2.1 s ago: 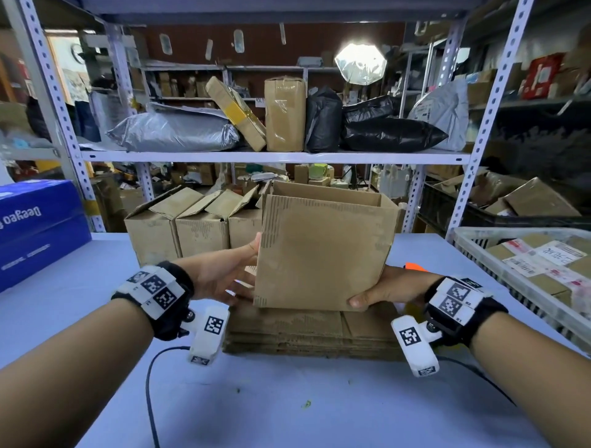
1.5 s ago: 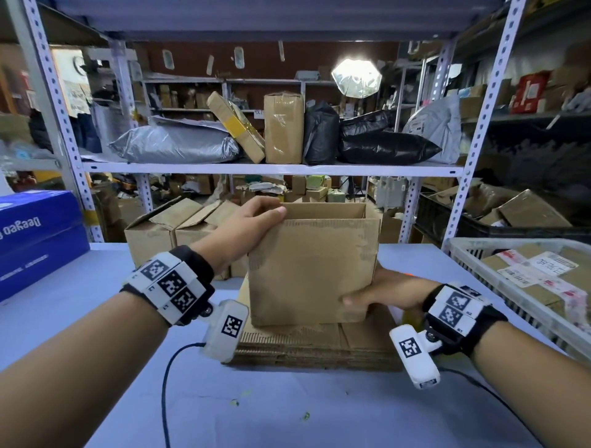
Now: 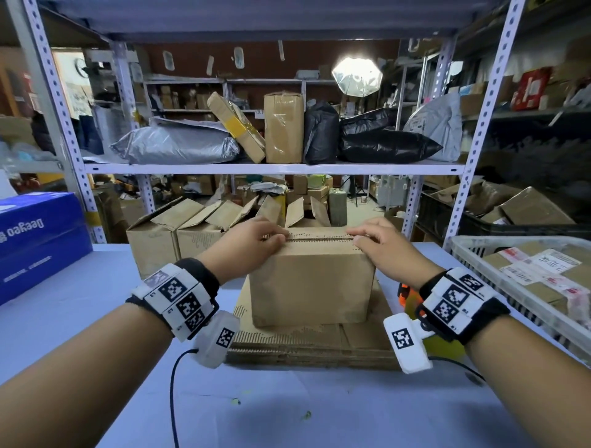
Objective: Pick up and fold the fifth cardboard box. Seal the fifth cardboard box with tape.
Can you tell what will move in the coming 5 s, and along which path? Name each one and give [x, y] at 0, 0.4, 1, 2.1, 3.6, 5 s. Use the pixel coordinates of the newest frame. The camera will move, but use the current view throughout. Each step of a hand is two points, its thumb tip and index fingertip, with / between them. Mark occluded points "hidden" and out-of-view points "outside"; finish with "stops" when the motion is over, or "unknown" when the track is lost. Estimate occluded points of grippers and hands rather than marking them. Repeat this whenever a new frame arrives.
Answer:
orange tape dispenser with tape roll: [420, 312] [420, 312] [420, 312] [432, 315] [351, 203] [351, 198]
left hand: [285, 235]/[290, 234] [334, 266]/[318, 225] [309, 278]/[294, 221] [312, 278]/[324, 228] [313, 248]/[316, 230] [297, 185]/[300, 189]
right hand: [354, 235]/[343, 231] [353, 234]/[346, 244] [308, 271]/[313, 225] [429, 303]/[444, 305] [368, 195]/[346, 180] [371, 195]/[349, 176]

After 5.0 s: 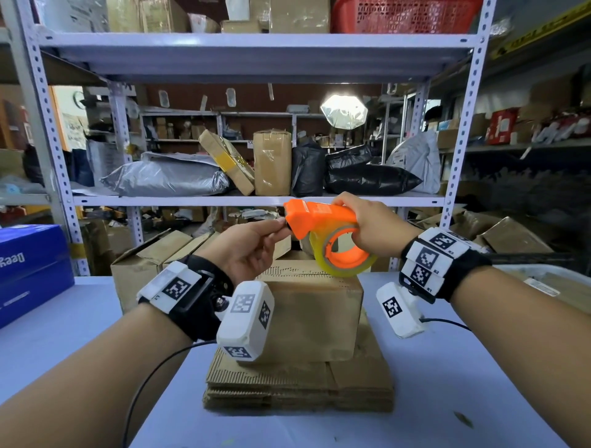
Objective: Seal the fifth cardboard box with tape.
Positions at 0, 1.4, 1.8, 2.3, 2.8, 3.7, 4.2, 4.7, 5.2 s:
orange tape dispenser with tape roll: [332, 236] [327, 247] [325, 249] [326, 249] [330, 251] [328, 252] [330, 255] [344, 251] [384, 275]
left hand: [282, 222]/[285, 226] [230, 284]/[225, 294] [244, 296]/[232, 314] [236, 287]/[238, 293] [230, 249]/[255, 257] [301, 283]/[291, 245] [300, 292]/[289, 257] [301, 291]/[280, 256] [300, 290]/[279, 257]
right hand: [354, 230]/[332, 212] [351, 233]/[324, 221] [345, 237]/[320, 220] [345, 236]/[322, 221] [346, 238]/[322, 220] [344, 233]/[316, 222] [338, 234]/[306, 224] [355, 233]/[321, 220] [401, 266]/[371, 249]

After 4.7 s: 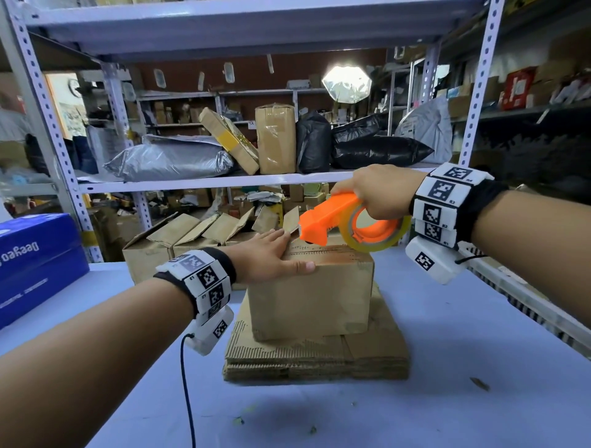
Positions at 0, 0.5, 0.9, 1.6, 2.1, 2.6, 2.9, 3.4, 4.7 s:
small brown cardboard box: [310, 292] [309, 288] [309, 290] [324, 283] [316, 286] [316, 286] [318, 287] stops
orange tape dispenser with tape roll: [358, 222] [401, 246] [409, 276] [412, 284] [411, 283] [408, 284] [405, 284] [407, 283] [448, 300]
left hand: [314, 266]/[289, 233] [312, 265]/[289, 234] [313, 267]/[290, 235] [394, 282]/[376, 234] [351, 268]/[327, 232] [331, 291]/[312, 231] [365, 284]/[362, 234] [361, 285]/[362, 235] [360, 284]/[362, 237]
right hand: [366, 205]/[330, 194] [414, 237]/[382, 222] [421, 279]/[395, 255] [412, 296]/[399, 259] [416, 295]/[396, 259] [403, 297]/[394, 260] [400, 293]/[393, 255] [408, 286]/[393, 257] [448, 290]/[433, 278]

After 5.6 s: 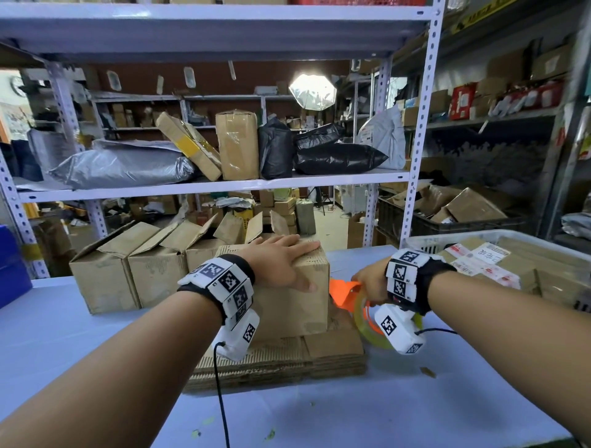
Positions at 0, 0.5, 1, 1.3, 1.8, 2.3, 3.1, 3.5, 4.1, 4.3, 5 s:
small brown cardboard box: [279, 293] [279, 291] [279, 291] [275, 291] [269, 295] [270, 294] [269, 246] [270, 293] [275, 297] [273, 295] [325, 208]
orange tape dispenser with tape roll: [369, 312] [379, 311] [380, 323] stops
left hand: [316, 284]/[318, 238] [315, 282]/[317, 238] [315, 284]/[302, 233] [317, 250]/[304, 237] [246, 248]/[243, 238] [236, 252]/[238, 232] [194, 193]/[198, 200] [247, 251]/[235, 229] [274, 301]/[264, 239] [258, 303]/[253, 243] [242, 328]/[251, 281]
right hand: [376, 298]/[366, 293] [382, 307]/[390, 295] [321, 218]/[317, 230] [297, 238]/[308, 238] [297, 245]/[314, 233] [305, 253]/[310, 248] [326, 199]/[334, 193] [301, 271]/[311, 230] [279, 265]/[278, 243] [295, 281]/[282, 247] [335, 206]/[351, 183]

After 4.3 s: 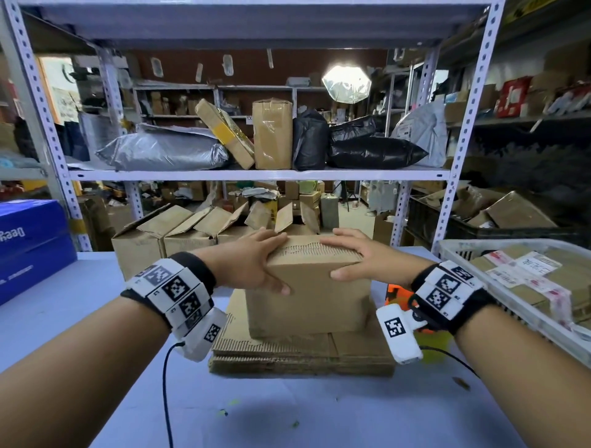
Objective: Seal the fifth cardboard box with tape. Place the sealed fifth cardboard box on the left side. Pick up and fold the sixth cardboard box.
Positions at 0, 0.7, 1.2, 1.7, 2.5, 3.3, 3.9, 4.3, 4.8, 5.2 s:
small brown cardboard box: [307, 286] [363, 202] [329, 235] [314, 240] [307, 240] [307, 240] hidden hidden hidden hidden
brown cardboard box with torn, ribbed edges: [302, 344] [302, 344] [302, 344] [302, 344] [291, 299] [301, 303] [307, 230] [318, 210] [292, 233] [294, 246]
left hand: [289, 293]/[285, 233] [269, 317]/[279, 271] [266, 320]/[280, 280] [265, 323]/[279, 282] [264, 322]/[269, 279] [264, 287]/[255, 272] [257, 220]/[261, 233] [258, 218]/[248, 201] [266, 240]/[251, 202] [274, 243]/[271, 202]
right hand: [327, 275]/[315, 239] [372, 201]/[389, 178] [315, 233]/[342, 218] [306, 232]/[316, 231] [328, 232]/[340, 220] [342, 265]/[352, 266] [334, 222]/[325, 219] [335, 227]/[351, 185] [323, 250]/[342, 191] [327, 238]/[333, 210]

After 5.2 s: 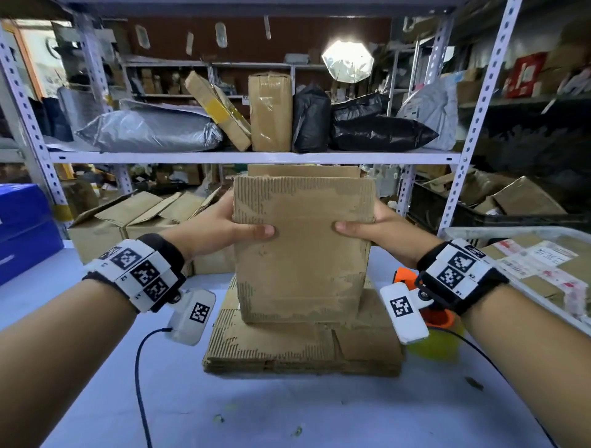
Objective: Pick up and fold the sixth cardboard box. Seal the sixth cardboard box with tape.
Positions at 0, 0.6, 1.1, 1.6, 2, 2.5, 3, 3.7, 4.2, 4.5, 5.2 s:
orange tape dispenser with tape roll: [428, 319] [428, 319] [428, 319] [428, 319] [428, 319] [428, 319] [435, 323] [402, 161] [333, 160] [341, 159] [341, 161]
brown cardboard box with torn, ribbed edges: [303, 248] [302, 256] [303, 258] [303, 261] stops
left hand: [274, 234]/[270, 188] [257, 190]/[263, 198] [264, 199]/[254, 169] [293, 193]/[288, 183] [329, 231]/[325, 201] [325, 239]/[329, 203] unknown
right hand: [333, 228]/[339, 197] [348, 193]/[338, 195] [345, 201]/[354, 170] [347, 203]/[329, 200] [352, 202]/[330, 202] [427, 278]/[438, 280] [409, 305]/[423, 314] [398, 174]/[399, 159] [350, 160]/[327, 137] [355, 163]/[329, 134] [352, 166]/[327, 137]

